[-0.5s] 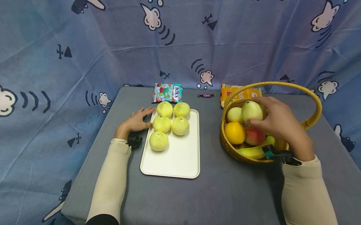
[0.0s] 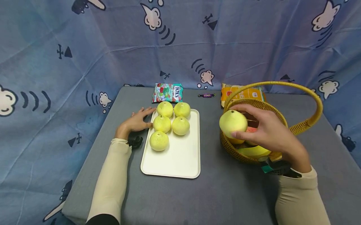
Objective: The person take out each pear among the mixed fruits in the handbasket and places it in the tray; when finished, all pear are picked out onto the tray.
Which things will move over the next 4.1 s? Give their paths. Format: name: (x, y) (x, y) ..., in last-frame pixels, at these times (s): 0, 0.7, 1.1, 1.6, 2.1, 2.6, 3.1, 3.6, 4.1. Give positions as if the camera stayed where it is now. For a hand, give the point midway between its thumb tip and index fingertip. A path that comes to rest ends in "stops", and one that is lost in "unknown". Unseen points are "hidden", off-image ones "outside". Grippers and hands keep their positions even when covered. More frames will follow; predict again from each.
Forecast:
pale yellow-green pear: (233, 124) (190, 135) (182, 143) (180, 143) stops
right hand: (236, 122) (194, 135) (186, 142) (184, 143) (184, 142) (187, 140) (220, 129) (246, 112) (238, 113)

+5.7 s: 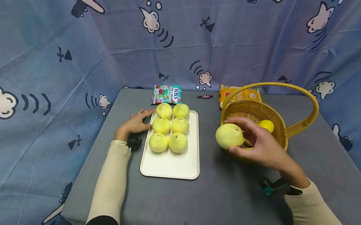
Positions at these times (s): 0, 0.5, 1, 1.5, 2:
pale yellow-green pear: (230, 136) (205, 152) (184, 161) (172, 164) (167, 164)
right hand: (234, 136) (210, 150) (190, 159) (177, 163) (171, 163)

